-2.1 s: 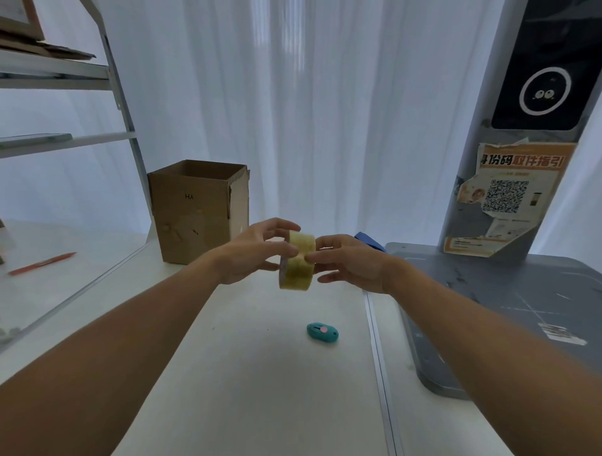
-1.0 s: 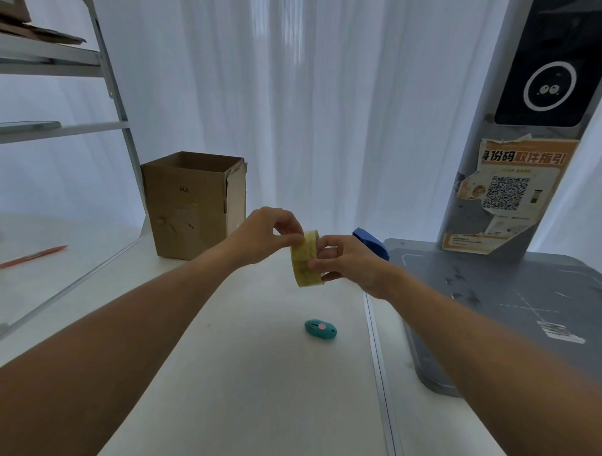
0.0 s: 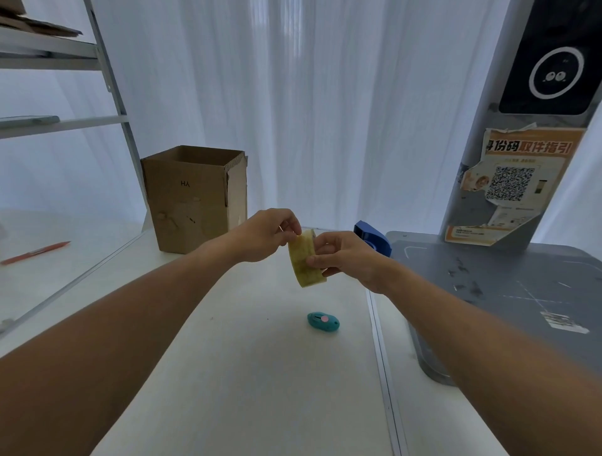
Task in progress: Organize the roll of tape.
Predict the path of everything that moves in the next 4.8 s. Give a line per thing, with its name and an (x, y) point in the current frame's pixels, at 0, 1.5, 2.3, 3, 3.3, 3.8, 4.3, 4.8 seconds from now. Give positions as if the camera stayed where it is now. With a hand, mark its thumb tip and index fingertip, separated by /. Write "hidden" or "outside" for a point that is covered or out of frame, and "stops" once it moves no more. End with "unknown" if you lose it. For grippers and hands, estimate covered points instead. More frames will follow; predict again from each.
roll of clear yellowish tape: (306, 259) (303, 259) (294, 267) (292, 274) (289, 279) (287, 281) stops
left hand: (293, 232)/(298, 231) (296, 230)/(295, 232) (288, 239)/(293, 237) (288, 242)/(289, 240) (288, 242)/(289, 245) (288, 244)/(286, 246) (290, 243)/(289, 242) (277, 258)/(279, 252)
right hand: (306, 259)/(306, 252) (299, 256)/(304, 250) (294, 261)/(299, 256) (294, 263)/(297, 261) (293, 268)/(295, 267) (287, 274)/(297, 263) (299, 257)/(298, 257) (299, 257)/(298, 255)

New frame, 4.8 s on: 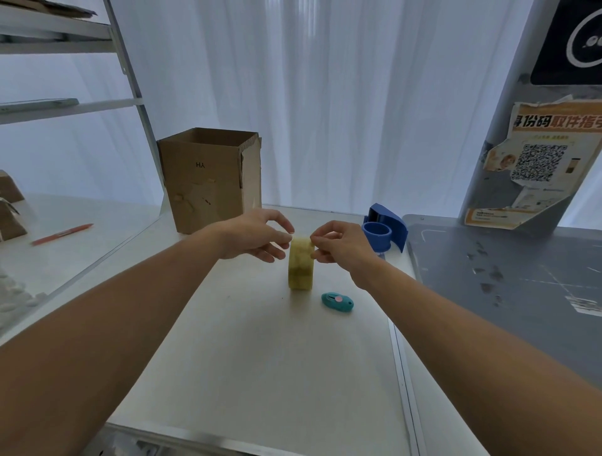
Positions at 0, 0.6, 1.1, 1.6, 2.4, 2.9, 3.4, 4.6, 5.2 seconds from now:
left hand: (291, 238)/(293, 233) (299, 233)/(298, 239) (300, 232)/(294, 241) (300, 237)/(294, 243) (300, 240)/(296, 243) (308, 240)/(302, 242) (309, 240)/(301, 242) (314, 243)/(302, 241) (305, 245)/(299, 238)
right hand: (313, 237)/(312, 236) (311, 230)/(314, 236) (309, 234)/(315, 238) (308, 239)/(316, 240) (310, 236)/(321, 236) (313, 239)/(324, 238) stops

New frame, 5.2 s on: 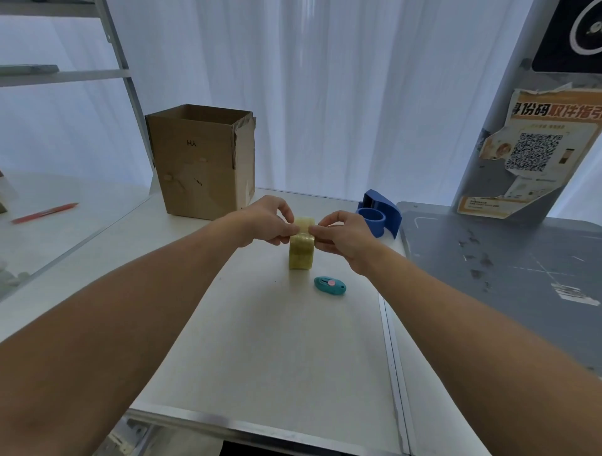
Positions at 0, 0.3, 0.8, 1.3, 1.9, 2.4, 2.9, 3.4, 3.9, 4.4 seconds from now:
roll of clear yellowish tape: (301, 248) (299, 247) (301, 248) (299, 245) (297, 245) (291, 244) (291, 225) (310, 216) (325, 217) (333, 216)
left hand: (299, 227)/(293, 221) (295, 215)/(295, 218) (301, 225)/(300, 220) (297, 210)/(297, 217) (296, 230)/(287, 209) (290, 219)/(288, 216) (281, 227)/(276, 215) (311, 226)/(300, 219) (324, 223)/(315, 224) (333, 223)/(320, 219)
right hand: (310, 227)/(318, 225) (320, 214)/(314, 222) (307, 229)/(313, 219) (321, 223)/(319, 217) (312, 228)/(315, 219) (304, 247)/(308, 233) (304, 231)/(310, 222) (322, 224)/(326, 219) (343, 225)/(344, 222) (350, 226)/(352, 223)

